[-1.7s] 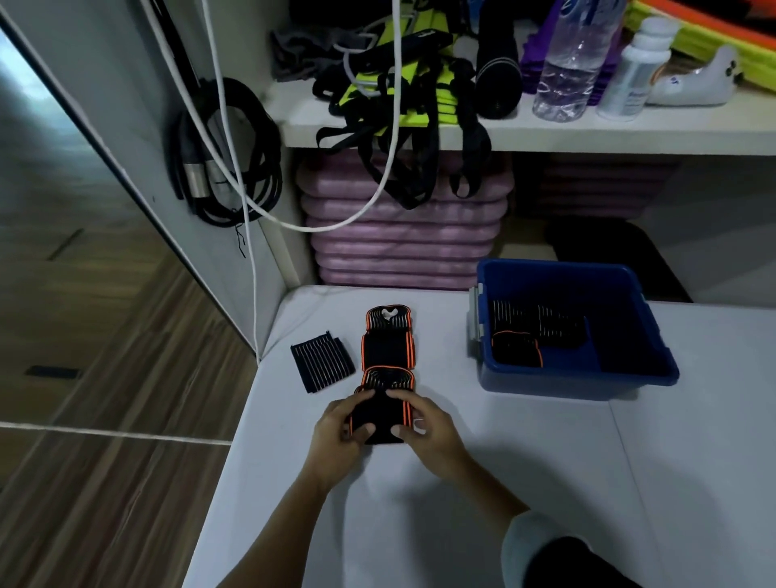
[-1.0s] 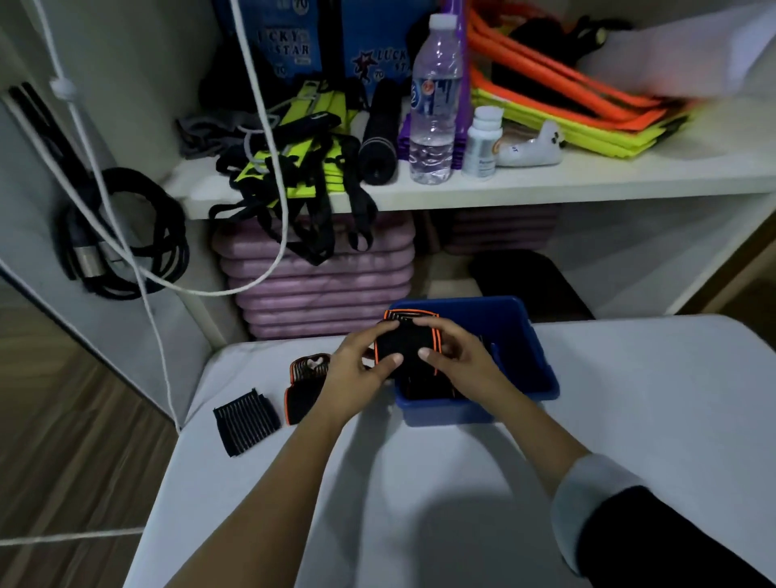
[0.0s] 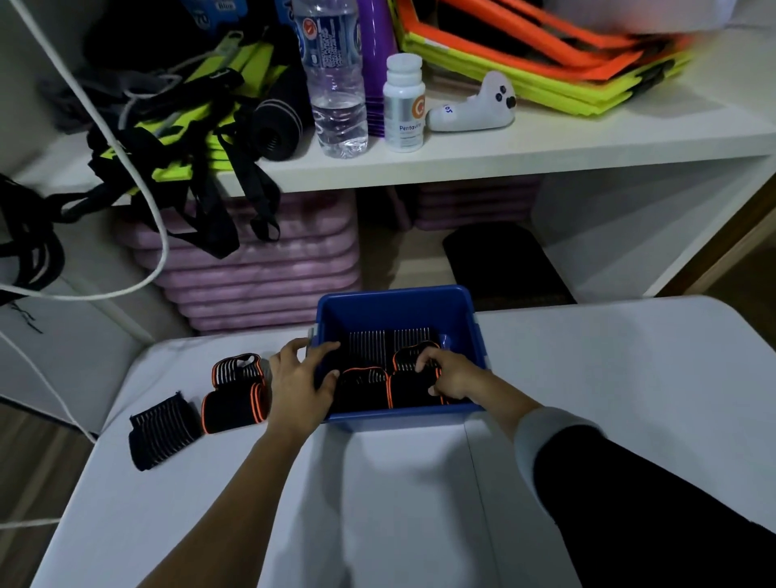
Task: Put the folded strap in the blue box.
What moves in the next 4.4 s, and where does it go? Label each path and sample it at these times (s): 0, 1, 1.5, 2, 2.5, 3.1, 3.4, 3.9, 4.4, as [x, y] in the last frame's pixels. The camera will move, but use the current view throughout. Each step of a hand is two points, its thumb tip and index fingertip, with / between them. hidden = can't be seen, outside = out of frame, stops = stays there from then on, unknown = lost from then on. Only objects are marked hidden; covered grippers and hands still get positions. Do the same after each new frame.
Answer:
folded black strap with orange edges: [236, 395] [239, 389] [250, 393] [253, 392] [251, 357] [368, 354] [361, 377] stops
left hand: [333, 371]/[335, 341] [223, 401]/[234, 383] [212, 408]/[217, 384] [223, 407]/[233, 384] [218, 368]/[226, 344] [326, 340]/[332, 315] [308, 363]/[309, 337] [313, 370]/[311, 340] [306, 370]/[307, 344]
right hand: [433, 389]/[420, 371] [315, 366]/[312, 345] [237, 417]/[247, 380] [230, 411]/[231, 378] [233, 376]/[233, 346] [372, 358]/[366, 340] [367, 388]/[363, 369] [365, 402]/[365, 376] [361, 393]/[363, 366]

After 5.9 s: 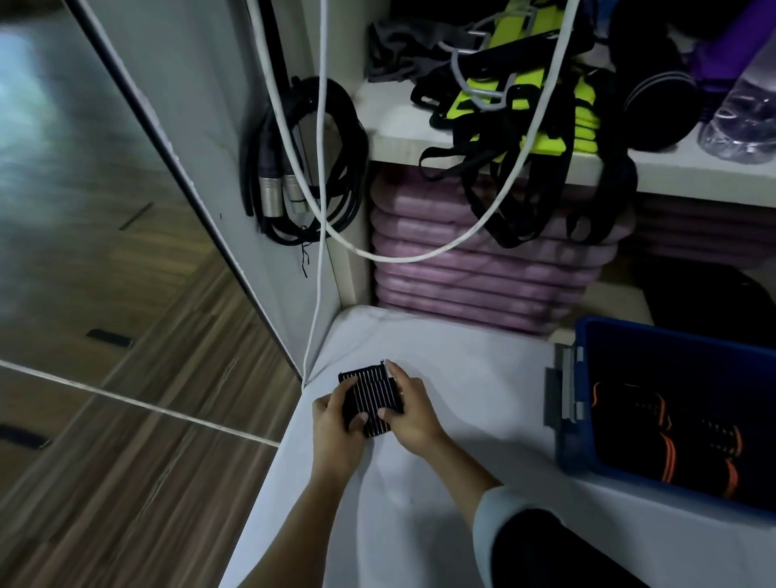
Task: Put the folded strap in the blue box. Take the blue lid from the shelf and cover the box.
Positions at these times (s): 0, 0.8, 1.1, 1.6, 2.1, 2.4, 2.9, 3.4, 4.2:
folded black strap with white stripes: [370, 399] [581, 353] [724, 384] [693, 401] [684, 408] [685, 410] [684, 408] [736, 418] [765, 440]
left hand: [358, 416]/[352, 378] [568, 366]/[564, 313] [718, 392]/[702, 343] [662, 400]/[657, 361] [667, 430]/[657, 385] [667, 432]/[659, 386] [669, 430]/[651, 387] [691, 417]/[692, 389] unknown
right hand: [379, 416]/[382, 364] [595, 378]/[602, 314] [742, 403]/[747, 356] [714, 404]/[720, 371] [699, 401]/[700, 374] [690, 412]/[696, 374] [692, 413]/[694, 378] [758, 411]/[754, 379] unknown

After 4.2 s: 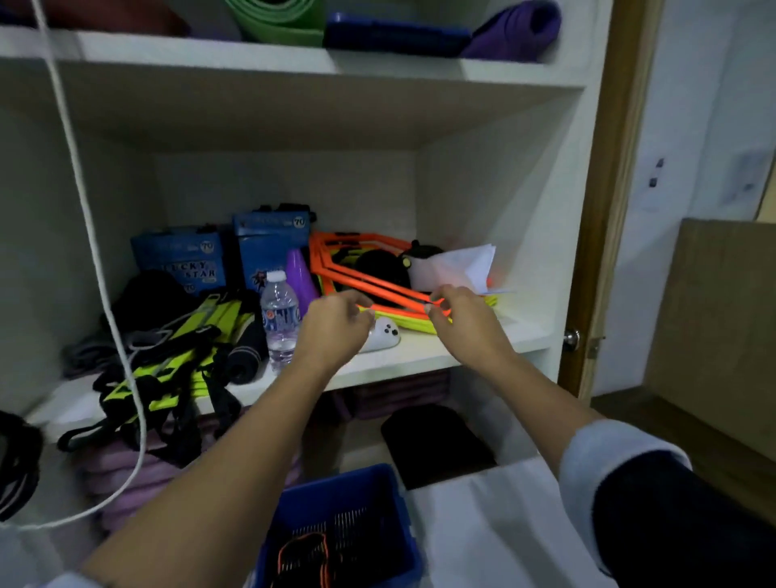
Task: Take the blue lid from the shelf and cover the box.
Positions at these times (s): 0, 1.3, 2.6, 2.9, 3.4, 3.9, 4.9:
blue lid with black handle: [395, 36] [416, 20] [395, 341] [380, 445] [334, 512] [326, 530] [333, 535]
left hand: [369, 310]/[371, 307] outside/[344, 13] [300, 385]/[284, 348] [274, 468]/[272, 429] [258, 505]/[249, 492] [266, 529]/[262, 498] [263, 557]/[254, 519]
right hand: [429, 305]/[433, 299] [462, 9]/[468, 29] [453, 306]/[470, 274] [442, 394]/[445, 372] [412, 495]/[417, 484] [401, 529]/[407, 514] [399, 508]/[406, 476]

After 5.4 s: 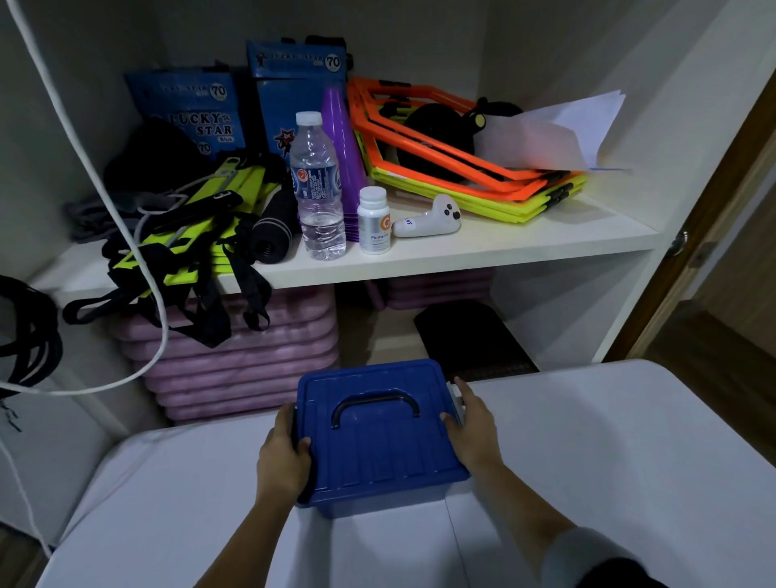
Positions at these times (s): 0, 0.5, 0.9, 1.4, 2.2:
left hand: [304, 441]/[291, 407] [297, 427]/[292, 412] [292, 428]/[291, 415] [309, 426]/[303, 415] [318, 429]/[298, 409]
right hand: [444, 414]/[459, 380] [454, 403]/[447, 391] [444, 404]/[445, 383] [437, 410]/[442, 390] [438, 410]/[438, 391]

